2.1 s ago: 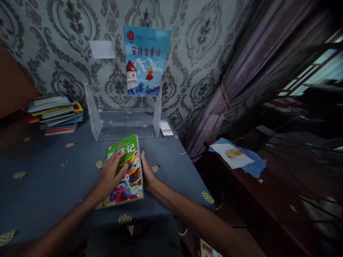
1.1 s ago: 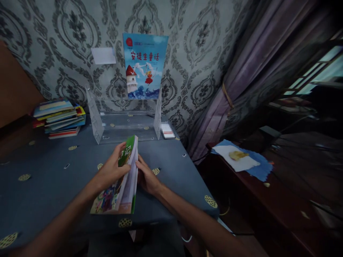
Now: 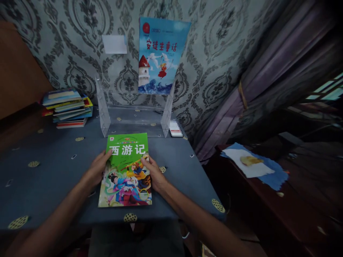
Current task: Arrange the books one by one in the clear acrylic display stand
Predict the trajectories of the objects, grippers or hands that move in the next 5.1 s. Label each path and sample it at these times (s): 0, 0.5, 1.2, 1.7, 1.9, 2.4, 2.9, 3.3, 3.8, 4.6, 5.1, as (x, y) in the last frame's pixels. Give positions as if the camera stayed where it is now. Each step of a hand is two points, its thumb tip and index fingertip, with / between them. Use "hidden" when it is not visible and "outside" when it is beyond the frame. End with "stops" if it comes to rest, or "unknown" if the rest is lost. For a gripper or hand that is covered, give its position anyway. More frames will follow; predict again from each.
green 西游记 book: (126, 168) (132, 167) (133, 168) (124, 172) (113, 168) stops
left hand: (113, 149)/(113, 148) (117, 148)/(123, 148) (125, 154)/(124, 150) (123, 149)/(123, 146) (121, 146)/(120, 143) (121, 145)/(125, 140) (131, 148)/(135, 144) (138, 160)/(146, 158) (138, 161)/(147, 161) (127, 166)/(138, 170) (107, 181)/(119, 187)
right hand: (140, 159)/(137, 155) (144, 154)/(141, 154) (145, 149)/(147, 146) (147, 147)/(148, 146) (142, 156)/(144, 156) (142, 158)/(142, 157) (144, 156)/(141, 158) (145, 153)/(143, 156) (147, 150)/(143, 149) (148, 170)/(141, 165) (148, 170)/(142, 165)

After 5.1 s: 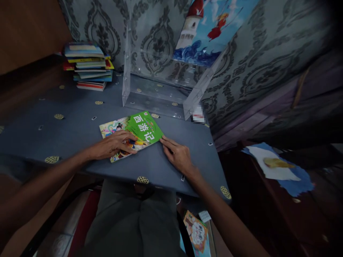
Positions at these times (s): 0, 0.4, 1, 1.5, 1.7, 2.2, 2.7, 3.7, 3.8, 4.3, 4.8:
green 西游记 book: (131, 135) (131, 136) (132, 134) (133, 134) (132, 133) (133, 136) (131, 138) (143, 120) (158, 115) (148, 144) (146, 144)
left hand: (126, 147)/(137, 154) (103, 154)/(119, 159) (97, 152)/(113, 147) (96, 132)/(106, 125) (94, 130)/(101, 119) (95, 130)/(101, 120) (109, 131)/(107, 126) (134, 111)/(125, 113) (136, 114)/(130, 116) (126, 153)/(134, 153) (123, 174)/(132, 167)
right hand: (164, 146)/(158, 140) (160, 149)/(155, 142) (115, 169)/(108, 161) (112, 168)/(107, 162) (109, 165)/(106, 163) (102, 141)/(99, 135) (134, 126)/(135, 117) (166, 123)/(164, 117) (175, 123)/(175, 117) (173, 152)/(162, 149) (108, 168)/(101, 154)

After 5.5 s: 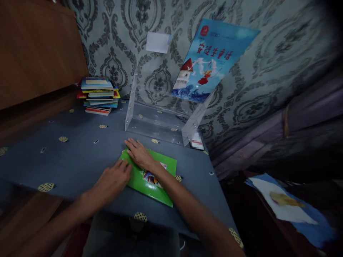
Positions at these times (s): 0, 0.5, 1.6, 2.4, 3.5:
green 西游记 book: (148, 175) (147, 171) (145, 169) (145, 170) (159, 147)
left hand: (128, 172)/(130, 171) (130, 159)/(132, 157) (172, 181)/(179, 172) (148, 197)/(158, 179) (144, 141)/(144, 145)
right hand: (127, 150)/(123, 141) (147, 156)/(144, 147) (178, 154)/(167, 153) (165, 164)/(162, 157) (168, 158)/(167, 148)

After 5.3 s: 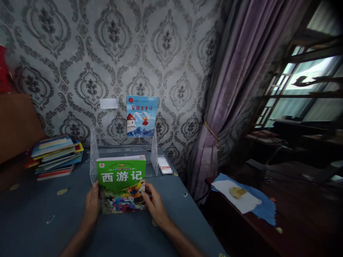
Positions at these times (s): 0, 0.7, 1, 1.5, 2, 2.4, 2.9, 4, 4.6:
green 西游记 book: (122, 186) (124, 187) (123, 188) (127, 183) (134, 168) (136, 153) (143, 115) (142, 131) (142, 130)
right hand: (142, 191)/(138, 186) (143, 178)/(139, 177) (143, 178)/(139, 178) (145, 174)/(141, 174) (151, 159)/(148, 160) (154, 146)/(151, 148) (160, 115)/(155, 114) (156, 127)/(154, 127) (156, 130)/(155, 127)

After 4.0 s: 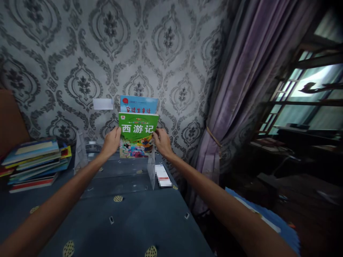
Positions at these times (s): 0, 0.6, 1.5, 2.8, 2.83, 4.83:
left hand: (120, 128)/(122, 135) (124, 138)/(119, 131) (125, 139)/(119, 128) (121, 132)/(117, 129) (121, 132)/(117, 130) (42, 154)/(36, 145)

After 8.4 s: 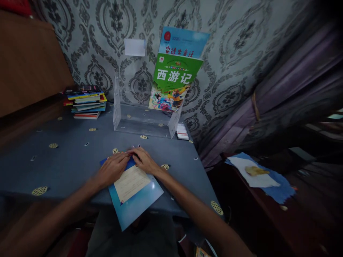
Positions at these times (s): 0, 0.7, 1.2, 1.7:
blue book with cream text panel: (131, 185) (134, 188) (133, 175) (122, 155)
left hand: (127, 164)/(133, 158) (121, 206)/(135, 193) (112, 180)/(122, 171) (102, 151)/(108, 156)
right hand: (134, 155)/(128, 154) (134, 154)/(129, 151) (146, 164)/(137, 155) (142, 160)/(137, 158)

